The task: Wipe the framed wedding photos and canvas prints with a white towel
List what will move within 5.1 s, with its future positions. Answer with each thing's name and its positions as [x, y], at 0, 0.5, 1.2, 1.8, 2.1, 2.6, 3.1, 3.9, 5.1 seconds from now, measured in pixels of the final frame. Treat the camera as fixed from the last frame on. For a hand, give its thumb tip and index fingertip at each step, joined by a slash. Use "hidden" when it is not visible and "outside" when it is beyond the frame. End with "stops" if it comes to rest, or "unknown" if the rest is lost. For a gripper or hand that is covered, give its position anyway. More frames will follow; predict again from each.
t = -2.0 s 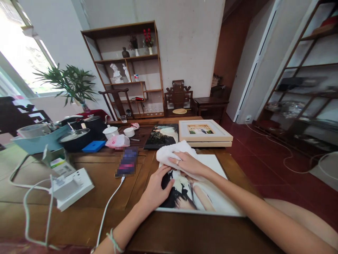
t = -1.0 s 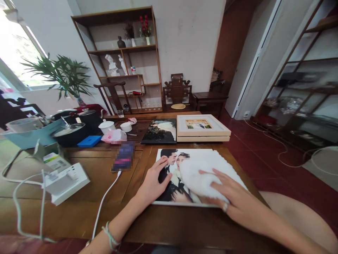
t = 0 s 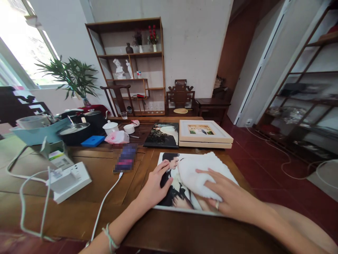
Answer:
white towel: [204, 174] [203, 178] [206, 155] [220, 211] [207, 167] [212, 172] [209, 179] [207, 211] [209, 176]
right hand: [211, 199]/[200, 192] [209, 206]/[195, 199] [211, 172]/[197, 164] outside/[215, 240] [218, 188]/[203, 182] [223, 199]/[204, 189] [225, 208]/[203, 194] [214, 249]/[196, 238] [215, 199]/[198, 191]

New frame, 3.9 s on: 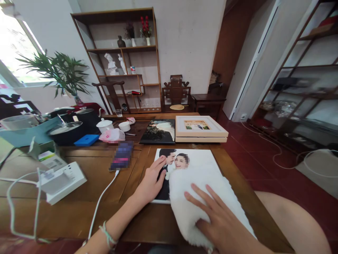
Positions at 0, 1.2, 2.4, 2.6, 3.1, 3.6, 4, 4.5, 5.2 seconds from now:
white towel: [203, 203] [205, 170] [183, 152] [175, 150] [215, 168] [203, 156] [209, 163] [205, 177] [198, 184]
right hand: [210, 238]/[193, 229] [211, 192]/[195, 184] [173, 155]/[173, 161] [166, 156]/[166, 160] [225, 193]/[211, 187] [215, 176]/[198, 169] [218, 186]/[203, 180] [220, 202]/[199, 192] [201, 214]/[187, 208]

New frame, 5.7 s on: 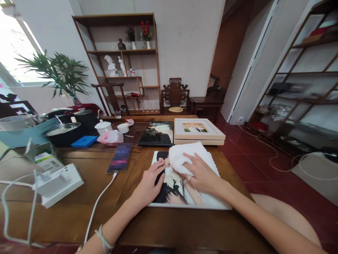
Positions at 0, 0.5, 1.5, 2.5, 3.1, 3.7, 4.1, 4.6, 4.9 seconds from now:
white towel: [191, 159] [199, 203] [206, 190] [210, 180] [169, 155] [203, 154] [205, 194] [200, 152] [203, 164]
left hand: [164, 175]/[170, 165] [164, 174]/[169, 165] [164, 174]/[169, 166] [170, 179]/[173, 167] stops
right hand: [185, 175]/[178, 171] [196, 233]/[190, 234] [217, 222]/[200, 215] [212, 203]/[200, 197] [157, 154]/[160, 159] [198, 162]/[195, 160] [209, 227]/[196, 222] [196, 159]/[194, 159] [200, 181]/[194, 178]

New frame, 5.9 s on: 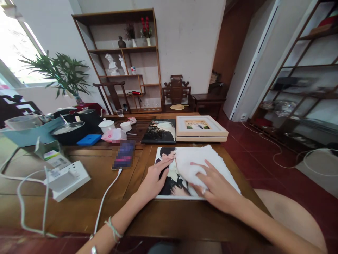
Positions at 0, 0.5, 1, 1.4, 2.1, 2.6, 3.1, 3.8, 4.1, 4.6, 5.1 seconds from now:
white towel: [202, 166] [198, 157] [207, 195] [204, 155] [205, 192] [192, 150] [209, 190] [204, 170] [205, 189] [185, 177] [213, 166]
left hand: [169, 169]/[176, 161] [169, 170]/[175, 162] [169, 169]/[174, 160] [169, 170]/[175, 161] [168, 170]/[174, 162] [168, 170]/[174, 161] [168, 170]/[174, 162] [168, 170]/[175, 162] [168, 169]/[174, 162] [164, 162]/[169, 155] [172, 172]/[175, 164]
right hand: [198, 185]/[191, 183] [196, 171]/[190, 168] [213, 224]/[198, 219] [202, 167]/[195, 164] [217, 225]/[199, 216] [186, 162]/[180, 160] [217, 221]/[204, 218] [203, 191]/[196, 188] [216, 218]/[200, 210] [181, 201]/[174, 195] [205, 175]/[201, 175]

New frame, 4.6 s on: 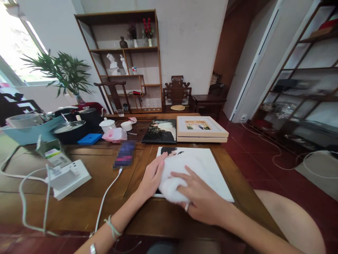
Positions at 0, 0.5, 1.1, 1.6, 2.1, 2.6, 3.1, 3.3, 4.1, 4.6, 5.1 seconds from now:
white towel: [185, 177] [213, 166] [174, 147] [213, 155] [205, 163] [207, 160] [202, 161] [201, 149] [198, 157] [204, 177] [197, 157]
left hand: [164, 162]/[169, 155] [172, 172]/[176, 163] stops
right hand: [181, 200]/[174, 195] [205, 175]/[201, 174] [164, 148]/[168, 153] [206, 165]/[202, 164] [202, 180]/[196, 178] [218, 181]/[200, 172] [215, 181]/[199, 174] [204, 160]/[196, 157] [205, 174]/[195, 169] [205, 198]/[194, 191] [192, 171]/[188, 166]

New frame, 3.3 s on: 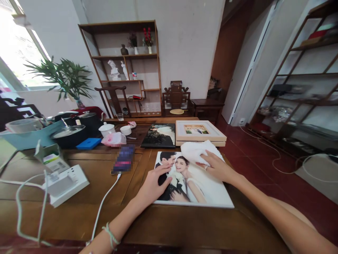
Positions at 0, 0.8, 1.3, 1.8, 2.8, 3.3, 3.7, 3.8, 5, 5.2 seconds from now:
white towel: [200, 153] [197, 161] [202, 183] [196, 161] [190, 155] [197, 184] [200, 156] [197, 159] [202, 158] [213, 185]
left hand: [172, 177]/[174, 170] [172, 177]/[175, 171] [171, 177]/[175, 170] [171, 177]/[174, 169] [171, 178]/[175, 169] [170, 177]/[174, 169] [169, 174]/[173, 167] [166, 171]/[171, 162] [170, 176]/[175, 167] [170, 176]/[175, 167]
right hand: [202, 165]/[194, 161] [203, 179]/[194, 174] [204, 204]/[193, 197] [191, 176]/[187, 171] [186, 166]/[180, 164] [196, 202]/[191, 199] [194, 167]/[190, 164] [187, 170]/[182, 167] [202, 170]/[196, 167] [217, 212]/[208, 210]

